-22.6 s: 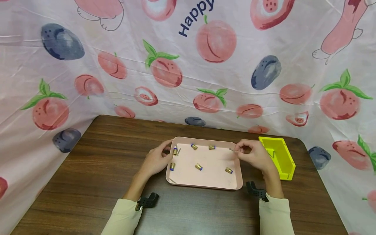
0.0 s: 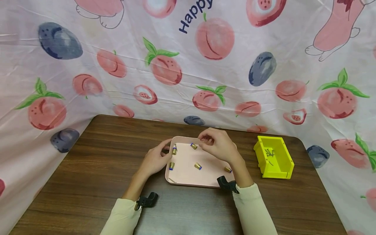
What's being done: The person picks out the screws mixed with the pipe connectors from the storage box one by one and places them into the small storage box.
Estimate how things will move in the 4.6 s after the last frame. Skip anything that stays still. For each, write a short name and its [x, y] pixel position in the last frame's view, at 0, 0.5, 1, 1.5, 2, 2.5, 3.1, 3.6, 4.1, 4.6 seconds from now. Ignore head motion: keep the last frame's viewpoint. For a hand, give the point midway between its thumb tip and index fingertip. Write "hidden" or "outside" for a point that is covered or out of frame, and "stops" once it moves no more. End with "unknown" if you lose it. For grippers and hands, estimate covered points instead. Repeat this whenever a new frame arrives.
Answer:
small silver screw: [175, 146] [175, 146] [175, 146] [175, 146] [176, 146] [179, 151] [182, 156] [183, 155] [184, 153] [187, 151]
right hand: [193, 142] [180, 138] [173, 142] [170, 145] [170, 146] [175, 149] [179, 153] [182, 154] [182, 151] [185, 151]

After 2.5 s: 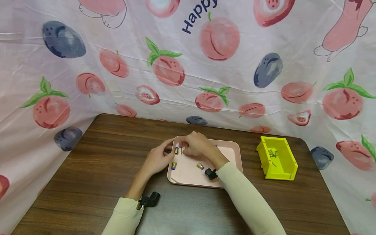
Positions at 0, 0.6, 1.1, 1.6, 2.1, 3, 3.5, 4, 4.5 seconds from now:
small silver screw: [182, 151] [184, 156] [186, 155] [186, 153] [190, 151] [200, 151] [208, 153] [212, 152] [220, 150]
right hand: [177, 149] [182, 153] [185, 153] [185, 151] [188, 150] [197, 151] [205, 153] [209, 152] [216, 150]

